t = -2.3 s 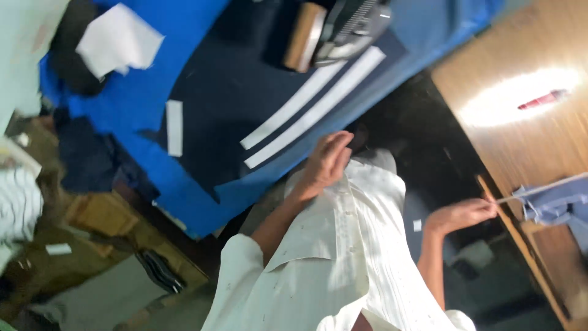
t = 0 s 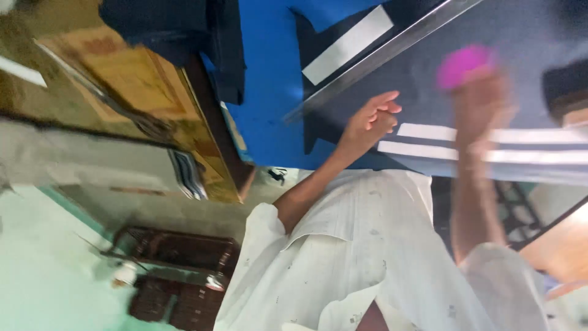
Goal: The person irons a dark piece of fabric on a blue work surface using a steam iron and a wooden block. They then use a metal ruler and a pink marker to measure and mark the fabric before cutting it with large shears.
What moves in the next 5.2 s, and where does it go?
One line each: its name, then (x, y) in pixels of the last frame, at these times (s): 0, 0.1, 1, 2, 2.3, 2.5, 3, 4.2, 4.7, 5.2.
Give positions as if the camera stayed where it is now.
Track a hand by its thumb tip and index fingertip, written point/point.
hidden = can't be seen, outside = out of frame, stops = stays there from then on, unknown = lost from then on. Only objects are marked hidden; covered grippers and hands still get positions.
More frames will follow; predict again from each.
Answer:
metal ruler: (390, 51) (390, 51) (350, 75) (359, 72) (359, 72) (359, 72) (359, 72) (397, 83) (401, 95) (396, 100)
pink tailor's chalk: (465, 66) (379, 105) (255, 81) (320, 45) (359, 41) (377, 35) hidden (251, 37) stops
large tailor's shears: (115, 103) (115, 103) (115, 103) (115, 103) (115, 103) (115, 103) (115, 103) (115, 103) (103, 101) (257, 143)
left hand: (390, 119)/(392, 99) (374, 123)/(377, 111) (252, 89)/(253, 89) (314, 61)/(313, 37) (351, 54)/(355, 33) (370, 44)/(377, 24) (354, 60)/(369, 46) (150, 125)/(132, 114) (126, 118)/(141, 134) (243, 171)/(232, 179)
right hand: (511, 78)/(499, 66) (392, 104)/(391, 97) (327, 92)/(377, 60) (326, 94)/(378, 60) (328, 91)/(379, 59) (325, 92)/(379, 58) (325, 88)/(374, 60) (298, 125)/(311, 118) (297, 124)/(314, 119) (309, 123)/(312, 121)

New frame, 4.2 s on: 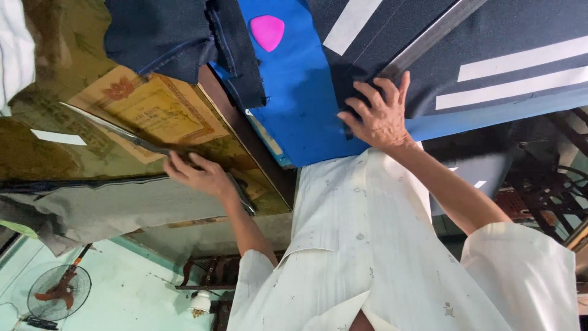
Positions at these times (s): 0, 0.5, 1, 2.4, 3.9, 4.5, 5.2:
metal ruler: (439, 31) (444, 45) (456, 37) stops
large tailor's shears: (140, 142) (143, 145) (299, 145) (321, 113) (355, 69) (368, 52) (291, 98)
left hand: (190, 156)/(171, 151) (168, 157)/(184, 168) (290, 178)/(281, 190) (304, 147)/(299, 158) (331, 116)/(322, 130) (342, 103)/(329, 121) (276, 150)/(275, 150)
right hand: (337, 112)/(350, 100) (335, 113)/(353, 101) (348, 107)/(351, 104) (349, 108)/(346, 106) (343, 116)/(347, 105) (344, 115)/(348, 106) (349, 46)/outside

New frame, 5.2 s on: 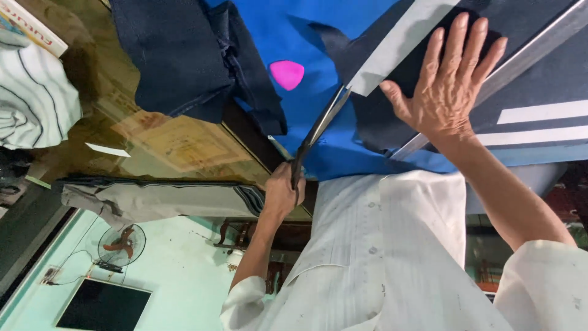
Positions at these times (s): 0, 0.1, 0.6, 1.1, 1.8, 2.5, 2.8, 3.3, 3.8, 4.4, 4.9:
large tailor's shears: (314, 134) (314, 133) (315, 129) (316, 129) (321, 123) (330, 113) (332, 111) (337, 106) (339, 104) (342, 102) (310, 121)
left hand: (298, 175)/(298, 175) (298, 169)/(296, 171) (298, 158)/(295, 166) (303, 156)/(300, 161) (311, 154)/(304, 160) (320, 146)/(312, 154) (320, 141)/(309, 156) (324, 136)/(313, 152) (328, 134)/(317, 149) (332, 130)/(318, 147) (322, 151)/(313, 168)
right hand: (378, 86)/(436, 34) (376, 86)/(435, 37) (375, 87)/(435, 38) (374, 88)/(434, 39) (373, 88)/(433, 40) (373, 89)/(429, 42) (372, 89)/(428, 42) (372, 90)/(425, 43) (371, 91)/(422, 44) (369, 91)/(422, 45) (379, 88)/(431, 39)

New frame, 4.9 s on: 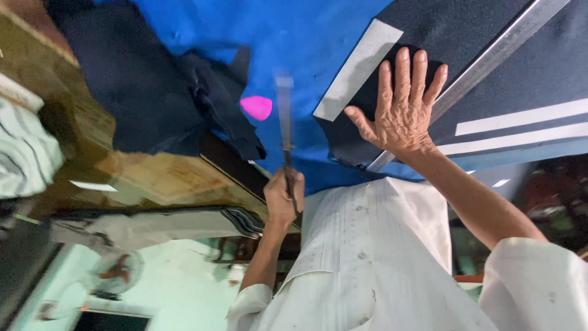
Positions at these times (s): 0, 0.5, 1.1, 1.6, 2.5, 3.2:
large tailor's shears: (286, 145) (406, 100) (496, 84) (506, 66) (438, 133) (399, 136)
left hand: (299, 173)/(293, 189) (380, 192)/(372, 201) (514, 153)/(504, 173) (535, 130)/(534, 146) (480, 165)/(486, 165) (443, 155)/(452, 152)
right hand: (346, 111)/(386, 66) (322, 165)/(324, 130) (349, 156)/(344, 119) (349, 154)/(348, 116) (348, 133)/(332, 108) (369, 109)/(348, 85)

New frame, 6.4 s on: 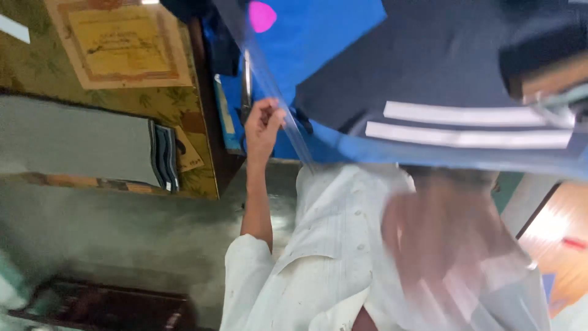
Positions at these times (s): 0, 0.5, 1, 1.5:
metal ruler: (262, 78) (261, 87) (337, 109) (363, 114)
pink tailor's chalk: (262, 17) (334, 80) (378, 118) (408, 144)
left hand: (280, 111)/(278, 104) (270, 115)/(271, 114) (331, 122)/(334, 118) (359, 121)/(357, 122)

